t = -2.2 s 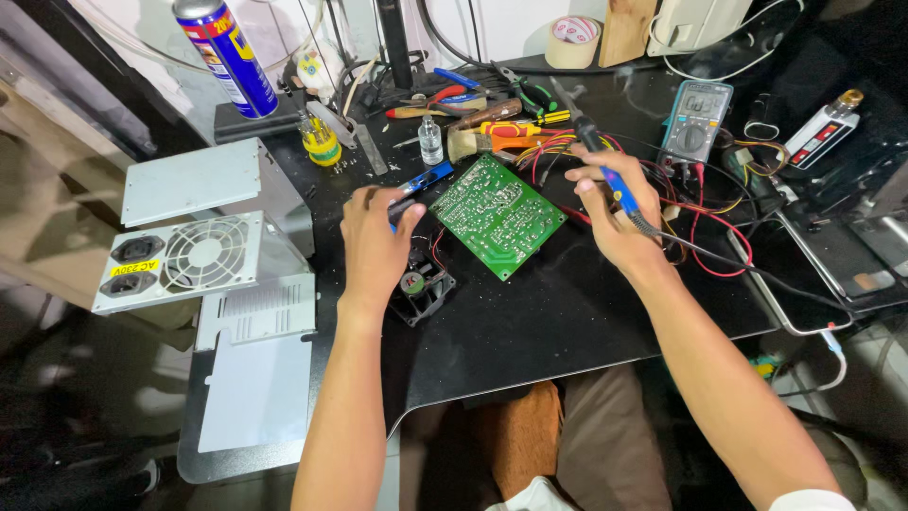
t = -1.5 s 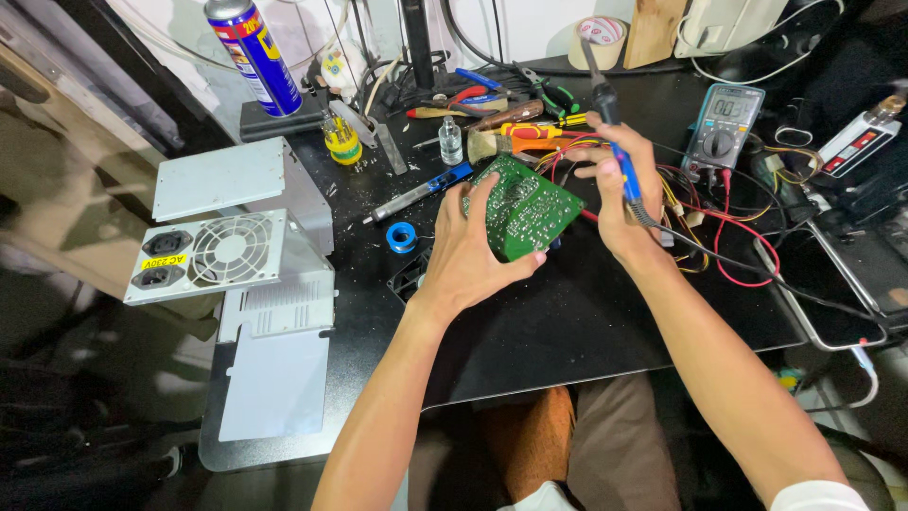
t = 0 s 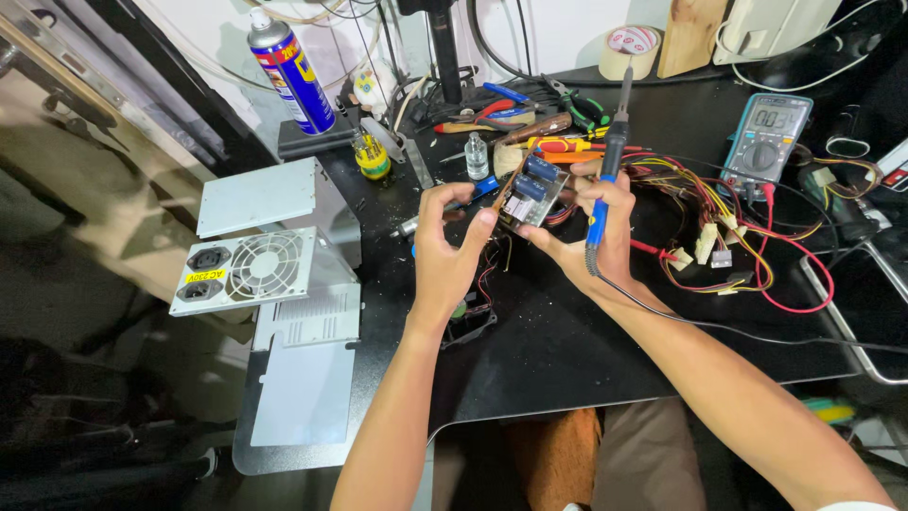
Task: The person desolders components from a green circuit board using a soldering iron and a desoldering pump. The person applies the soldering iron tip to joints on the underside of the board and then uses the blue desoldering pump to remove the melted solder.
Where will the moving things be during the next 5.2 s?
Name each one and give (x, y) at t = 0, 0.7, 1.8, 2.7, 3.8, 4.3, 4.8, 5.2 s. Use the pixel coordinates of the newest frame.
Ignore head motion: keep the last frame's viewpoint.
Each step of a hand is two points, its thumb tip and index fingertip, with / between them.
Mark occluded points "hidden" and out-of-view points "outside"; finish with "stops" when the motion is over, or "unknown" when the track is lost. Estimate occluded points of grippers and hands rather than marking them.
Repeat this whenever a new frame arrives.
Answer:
green and orange circuit board: (528, 196) (541, 185) (533, 192) (490, 193) (509, 191) (514, 188) (510, 154) (500, 99)
blue-handled soldering iron: (606, 192) (636, 169) (613, 176) (578, 181) (637, 130) (636, 124) (643, 51) outside
small black cooling fan: (468, 318) (468, 318) (468, 318) (468, 318) (468, 318) (468, 318) (519, 299) (511, 263)
left hand: (488, 211)/(466, 186) (505, 230)/(492, 219) (504, 221)/(494, 203) (452, 199)/(446, 193) (458, 206)/(446, 189) (462, 203)/(449, 193) (440, 174)/(425, 165) (419, 100)/(409, 90)
right hand: (522, 230)/(587, 191) (550, 209)/(617, 170) (533, 225)/(593, 180) (522, 244)/(565, 181) (538, 202)/(614, 143) (543, 198)/(615, 130) (540, 163)/(622, 60) (529, 93)/outside

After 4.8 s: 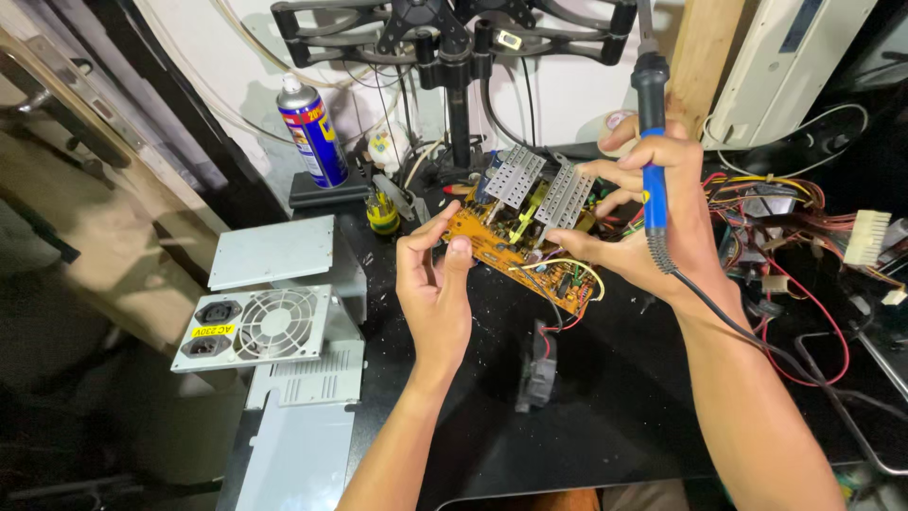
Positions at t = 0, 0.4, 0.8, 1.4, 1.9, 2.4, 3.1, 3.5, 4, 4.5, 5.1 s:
green and orange circuit board: (528, 227) (523, 180) (530, 182) (518, 172) (511, 180) (504, 192) (560, 180) (553, 204) (513, 241) (510, 246) (526, 249)
blue-handled soldering iron: (653, 149) (690, 88) (705, 98) (677, 113) (672, 99) (636, 123) (690, 164) (674, 183) (617, 218) (599, 232) (654, 220)
small black cooling fan: (538, 368) (538, 336) (551, 339) (530, 330) (547, 356) (557, 326) (553, 319) (504, 328) (484, 370) stops
left hand: (460, 240)/(446, 231) (447, 175)/(439, 166) (452, 177)/(446, 169) (433, 172)/(432, 167) (436, 172)/(430, 157) (440, 168)/(433, 153) (581, 345)/(532, 267) (525, 362)/(502, 283) (532, 319)/(498, 262) (506, 290)/(485, 257) (506, 296)/(489, 262)
right hand: (555, 236)/(636, 157) (552, 178)/(670, 98) (570, 185)/(647, 105) (537, 195)/(652, 114) (549, 185)/(652, 108) (545, 196)/(617, 122) (597, 201)/(671, 167) (590, 220)/(657, 181) (541, 250)/(600, 216) (529, 270)/(583, 227) (607, 219)/(638, 210)

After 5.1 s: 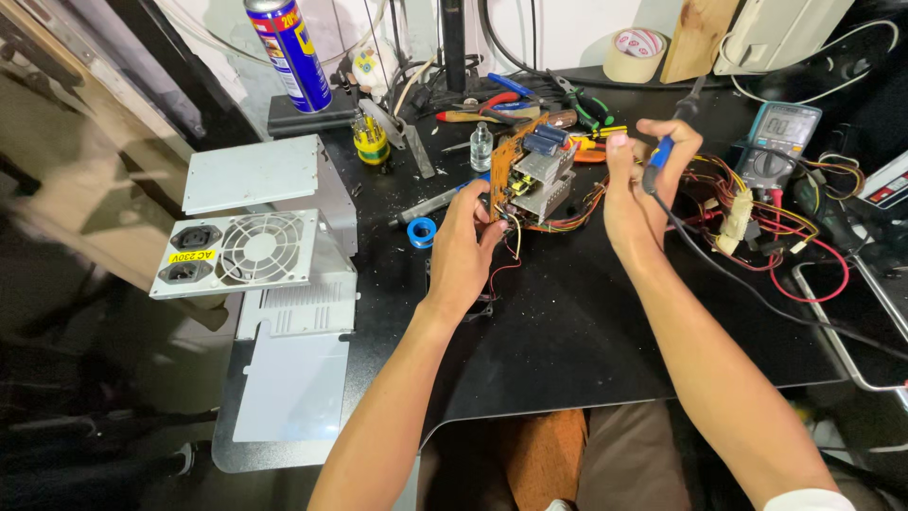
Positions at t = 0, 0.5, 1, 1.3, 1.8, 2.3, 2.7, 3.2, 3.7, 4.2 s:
green and orange circuit board: (528, 173) (533, 170) (539, 181) (539, 183) (545, 192) (546, 193) (546, 219) (538, 218) stops
blue-handled soldering iron: (667, 142) (629, 144) (635, 144) (640, 143) (638, 147) (639, 149) (636, 150) (641, 149) (658, 135) (602, 132)
left hand: (505, 225)/(487, 187) (494, 219)/(488, 183) (496, 221)/(489, 206) (497, 220)/(486, 214) (497, 221)/(486, 218) (497, 223)/(489, 218) (499, 234)/(500, 229) (512, 245)/(514, 233) (495, 240)/(497, 236) (441, 231)/(427, 217)
right hand: (617, 141)/(651, 131) (557, 178)/(611, 137) (581, 155)/(620, 137) (602, 148)/(621, 137) (622, 146)/(618, 143) (621, 144)/(618, 139) (629, 146)/(618, 146) (640, 142)/(634, 126) (656, 131)/(643, 118) (600, 138)/(611, 124)

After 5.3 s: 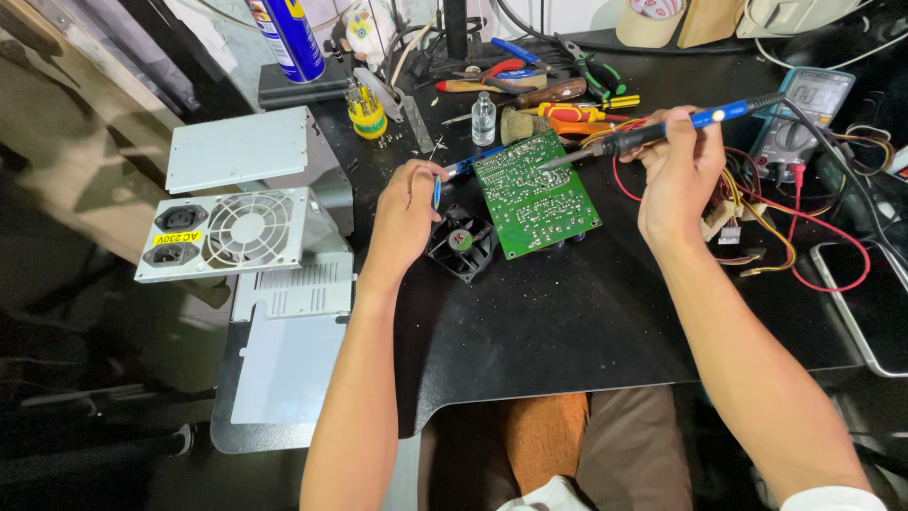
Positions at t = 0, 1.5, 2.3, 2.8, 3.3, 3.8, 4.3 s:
blue-handled soldering iron: (661, 131) (667, 148) (646, 158) stops
blue solder wire spool: (437, 193) (461, 218) (477, 214) stops
left hand: (423, 171)/(441, 178) (483, 213)/(487, 206) (499, 220)/(496, 207) stops
right hand: (682, 112)/(674, 112) (660, 136)/(678, 126) (641, 146)/(658, 141) (636, 147)/(654, 142) (635, 150)/(654, 144) stops

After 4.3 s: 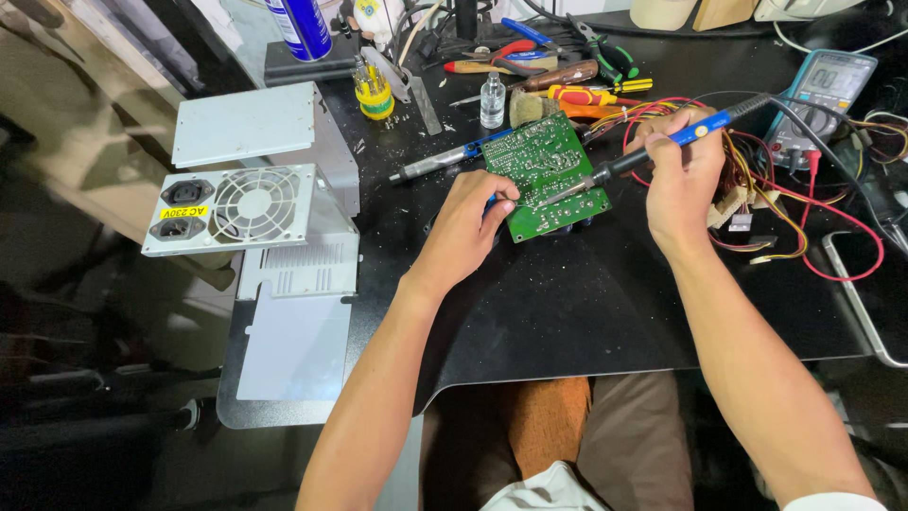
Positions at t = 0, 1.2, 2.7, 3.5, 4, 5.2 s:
blue-handled soldering iron: (660, 143) (668, 142) (750, 131) (738, 130) (732, 135) (733, 136)
blue solder wire spool: (491, 203) (483, 200) (526, 197) (543, 195) stops
left hand: (514, 207)/(511, 194) (500, 201)/(503, 183) (539, 205)/(544, 183) (564, 199)/(560, 183) stops
right hand: (654, 138)/(674, 129) (665, 133)/(686, 128) (757, 112)/(776, 109) (736, 118)/(756, 114) stops

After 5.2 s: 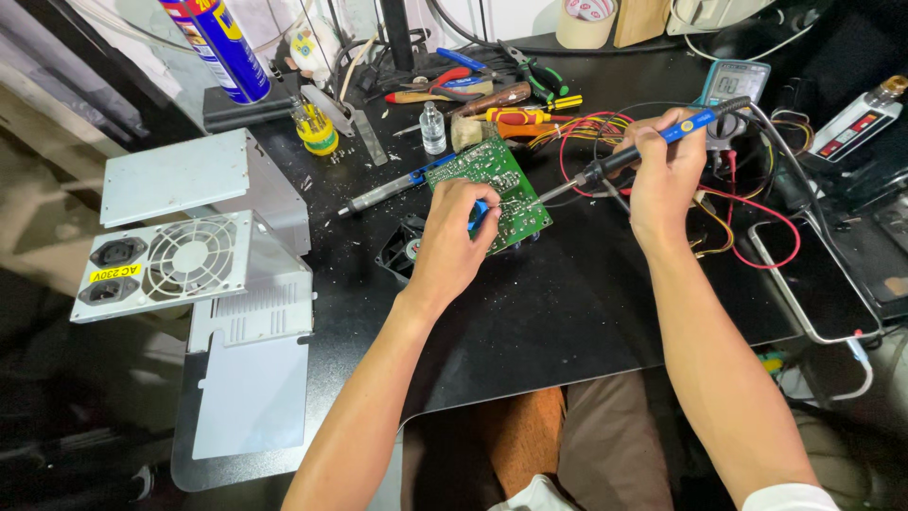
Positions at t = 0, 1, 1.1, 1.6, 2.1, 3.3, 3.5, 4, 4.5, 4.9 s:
blue-handled soldering iron: (647, 143) (648, 143) (649, 142) (644, 140) (605, 150) stops
blue solder wire spool: (478, 214) (374, 216) (375, 217) (423, 213) (426, 220) (441, 229) stops
left hand: (500, 213)/(492, 198) (389, 231)/(381, 193) (387, 233)/(382, 197) (443, 226)/(438, 192) (443, 228)/(449, 209) (453, 233)/(459, 211) stops
right hand: (645, 127)/(662, 122) (649, 124)/(663, 126) (649, 125)/(665, 126) (643, 121)/(660, 125) (602, 136)/(615, 137) stops

